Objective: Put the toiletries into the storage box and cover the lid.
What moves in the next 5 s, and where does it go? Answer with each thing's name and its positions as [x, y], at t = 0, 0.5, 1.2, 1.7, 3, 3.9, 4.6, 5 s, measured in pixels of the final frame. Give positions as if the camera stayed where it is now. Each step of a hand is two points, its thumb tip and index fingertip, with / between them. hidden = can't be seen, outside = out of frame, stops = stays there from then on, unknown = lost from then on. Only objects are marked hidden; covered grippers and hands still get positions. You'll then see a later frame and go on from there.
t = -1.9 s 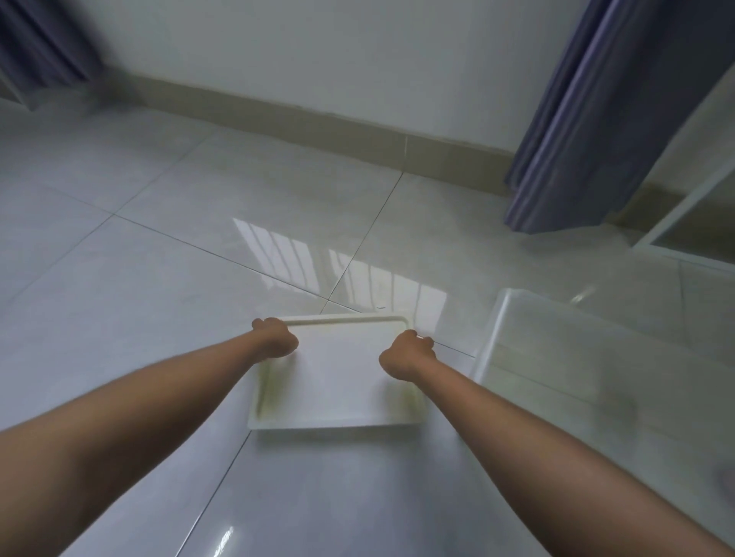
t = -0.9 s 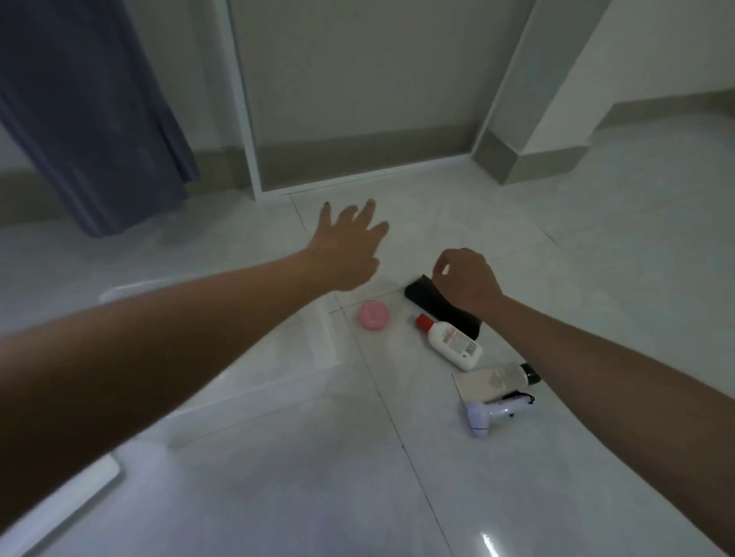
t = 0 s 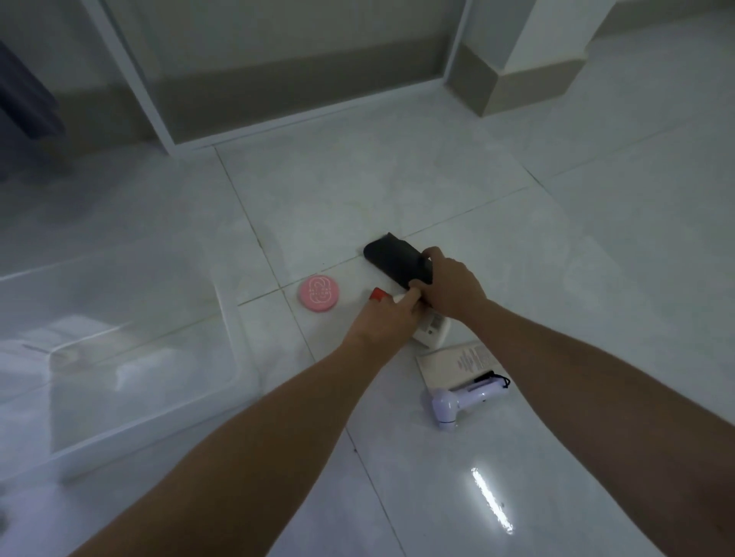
black pouch: [408, 266] [391, 243] [140, 242] [127, 284] [174, 326] [211, 324] [203, 328] [203, 328]
white bottle with red cap: [416, 319] [380, 306] [38, 344] [131, 374] [144, 365] [167, 354] [159, 360] [162, 358]
left hand: [376, 349]/[395, 324] [391, 319]/[408, 294] [35, 352]/[79, 325] [142, 367]/[162, 342] [151, 390]/[130, 313] [167, 384]/[153, 322] [155, 386]/[142, 322] [159, 397]/[150, 333]
right hand: [412, 280]/[426, 259] [403, 259]/[414, 234] [95, 237]/[144, 248] [96, 288]/[129, 284] [157, 369]/[146, 308] [202, 377]/[177, 301] [193, 383]/[180, 305] [191, 379]/[194, 349]

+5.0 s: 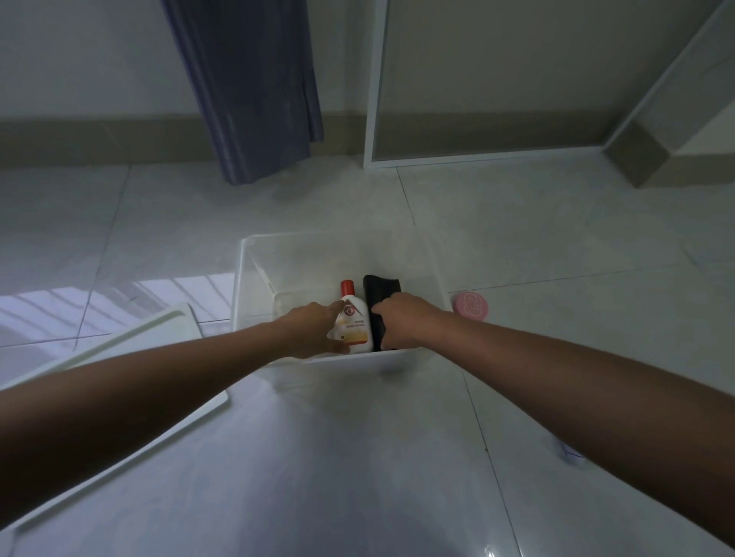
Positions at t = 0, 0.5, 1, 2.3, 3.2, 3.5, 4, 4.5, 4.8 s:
beige tube with black cap: [585, 411] [585, 411] [585, 411] [462, 233] [311, 311] [319, 316] [311, 322] stops
lavender handheld device with black cord: [571, 453] [571, 453] [571, 453] [546, 319] [427, 228] [423, 233] [391, 244] [296, 305] [286, 309]
left hand: [349, 348]/[346, 299] [401, 251]/[417, 245] [597, 369]/[603, 357] [462, 236]/[462, 237] [335, 319]/[290, 316] [346, 329]/[303, 320] [281, 253]/[287, 232] [243, 259]/[233, 236] [243, 258]/[234, 236]
right hand: [380, 341]/[378, 321] [478, 239]/[470, 227] [636, 405]/[638, 381] [555, 341]/[574, 342] [419, 258]/[438, 258] [417, 265]/[434, 263] [384, 280]/[403, 274] [275, 327]/[303, 329] [270, 329]/[286, 322]

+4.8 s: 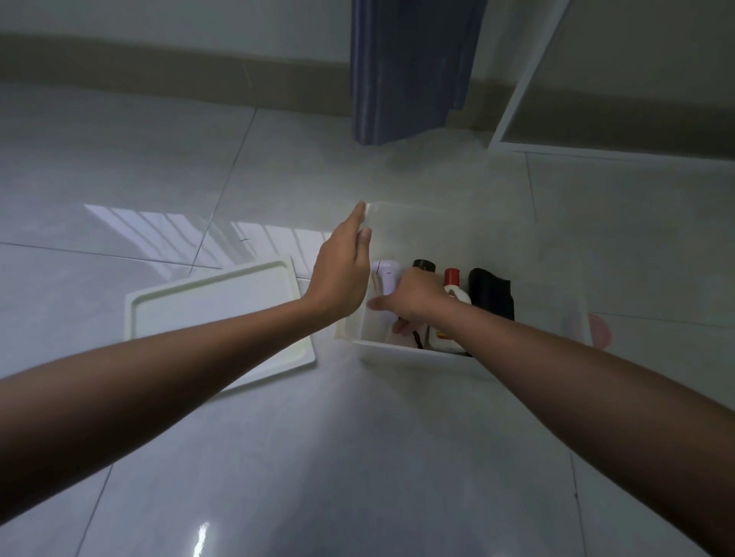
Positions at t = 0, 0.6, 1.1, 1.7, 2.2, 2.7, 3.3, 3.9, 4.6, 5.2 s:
white plastic lid: [218, 326] [218, 326] [218, 326] [218, 326] [218, 326] [218, 326] [218, 326] [212, 334] [329, 186] [477, 285]
round pink case: [596, 332] [596, 332] [592, 330] [605, 286] [464, 271] [454, 281] [447, 281] [447, 281] hidden hidden
left hand: [368, 225]/[360, 198] [372, 226]/[366, 197] [370, 226]/[364, 201] [369, 226]/[361, 200] [367, 225]/[359, 200] [369, 225]/[361, 200] [196, 229]/[192, 232] [127, 304]/[119, 336] [204, 95]/[218, 159] [362, 262]/[362, 262]
right hand: [370, 302]/[386, 298] [527, 206]/[534, 194] [573, 338]/[611, 304] [594, 311]/[604, 292] [453, 289]/[467, 244] [445, 285]/[463, 273] [267, 257]/[263, 225] [259, 359]/[288, 310] [418, 228]/[451, 176] [571, 315]/[600, 277]

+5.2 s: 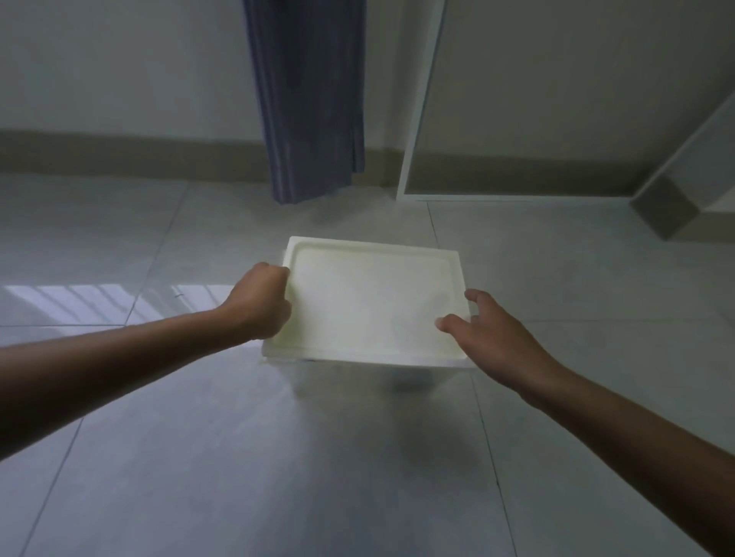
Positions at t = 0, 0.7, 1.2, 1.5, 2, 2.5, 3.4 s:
white plastic lid: [370, 302] [368, 304] [368, 302] [369, 302] [383, 285] [405, 214] [400, 179]
clear plastic storage box: [370, 350] [370, 350] [370, 350] [370, 350] [381, 327] [401, 254] [397, 214]
left hand: [280, 297]/[280, 297] [274, 308]/[278, 292] [308, 326]/[297, 278] [309, 342]/[296, 286] [321, 348]/[320, 272] [356, 259]/[349, 204] [361, 221]/[348, 168]
right hand: [439, 314]/[463, 285] [455, 343]/[462, 347] [402, 377]/[418, 299] [416, 380]/[428, 319] [431, 357]/[438, 301] [449, 275]/[459, 230] [438, 235]/[449, 184]

